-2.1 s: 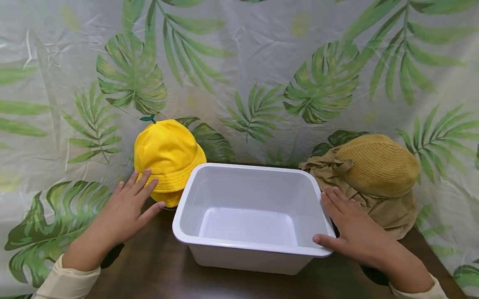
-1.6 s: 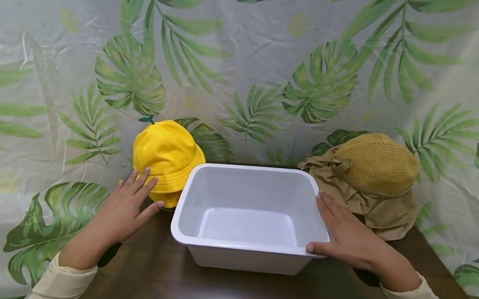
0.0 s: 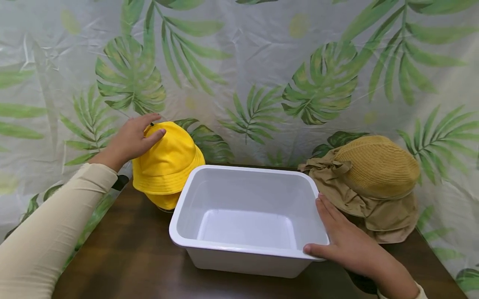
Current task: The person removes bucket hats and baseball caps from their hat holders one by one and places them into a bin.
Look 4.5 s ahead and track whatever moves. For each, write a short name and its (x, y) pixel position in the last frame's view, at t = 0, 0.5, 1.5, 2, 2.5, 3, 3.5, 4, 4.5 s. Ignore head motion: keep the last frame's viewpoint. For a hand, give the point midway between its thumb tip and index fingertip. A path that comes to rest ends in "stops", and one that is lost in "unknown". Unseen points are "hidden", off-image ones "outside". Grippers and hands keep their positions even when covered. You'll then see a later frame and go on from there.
yellow bucket hat with green sprout: (167, 158) (167, 158) (167, 158) (167, 157) (167, 156) (165, 150) (167, 146) (170, 143) (178, 140)
left hand: (168, 125) (170, 124) (170, 126) (170, 125) (169, 121) (166, 113) (166, 106) (171, 102) (183, 99)

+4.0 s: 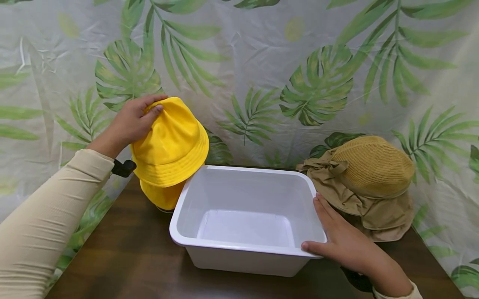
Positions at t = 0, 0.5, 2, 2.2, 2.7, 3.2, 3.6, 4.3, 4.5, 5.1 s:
yellow bucket hat with green sprout: (170, 144) (178, 141) (246, 195) (249, 203) (251, 214) (240, 203) (240, 203) (238, 199) (239, 199) (246, 208)
left hand: (171, 103) (183, 101) (257, 149) (260, 153) (268, 164) (261, 159) (259, 160) (261, 159) (263, 160) (272, 174)

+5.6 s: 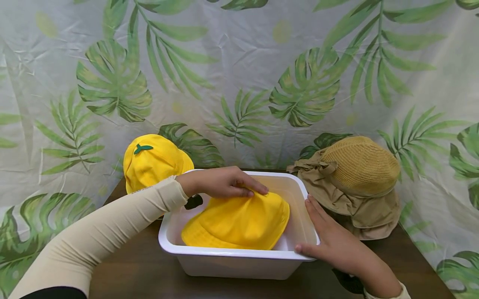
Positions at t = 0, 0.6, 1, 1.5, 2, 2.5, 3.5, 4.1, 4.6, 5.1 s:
yellow bucket hat with green sprout: (156, 164) (156, 164) (156, 164) (156, 164) (156, 164) (156, 164) (152, 175) stops
left hand: (262, 195) (254, 209) (231, 187) (195, 161) (159, 135) (151, 139) stops

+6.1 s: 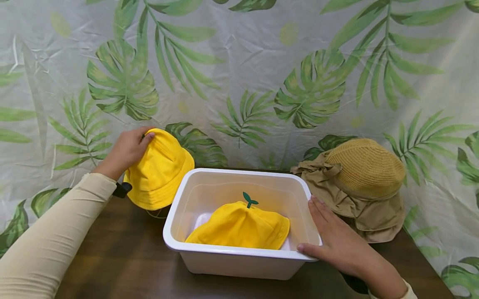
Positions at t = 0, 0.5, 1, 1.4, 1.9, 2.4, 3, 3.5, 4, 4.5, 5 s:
yellow bucket hat with green sprout: (159, 169) (154, 167) (153, 167) (154, 167) (157, 170) (158, 173) (159, 172) (157, 169) (157, 167) (154, 164) (151, 159)
left hand: (161, 131) (158, 127) (158, 128) (158, 127) (162, 131) (165, 134) (161, 132) (157, 128) (155, 126) (149, 124) (140, 119)

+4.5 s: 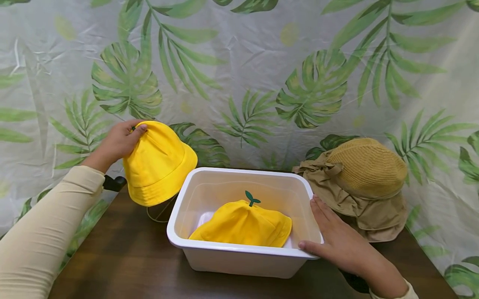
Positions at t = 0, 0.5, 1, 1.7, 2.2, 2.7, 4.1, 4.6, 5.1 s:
yellow bucket hat with green sprout: (158, 164) (155, 159) (152, 158) (147, 161) (140, 159) (145, 159) (219, 176) (240, 199) (245, 213)
left hand: (153, 124) (144, 119) (134, 118) (120, 127) (117, 121) (137, 116) (237, 133) (263, 161) (271, 185)

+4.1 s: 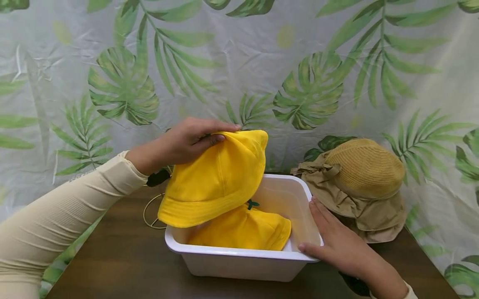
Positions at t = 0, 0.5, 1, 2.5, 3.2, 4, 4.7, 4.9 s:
yellow bucket hat with green sprout: (216, 179) (238, 202) (243, 216) (240, 227) stops
left hand: (234, 136) (261, 163) (269, 187) (248, 193) (190, 218) (193, 225) stops

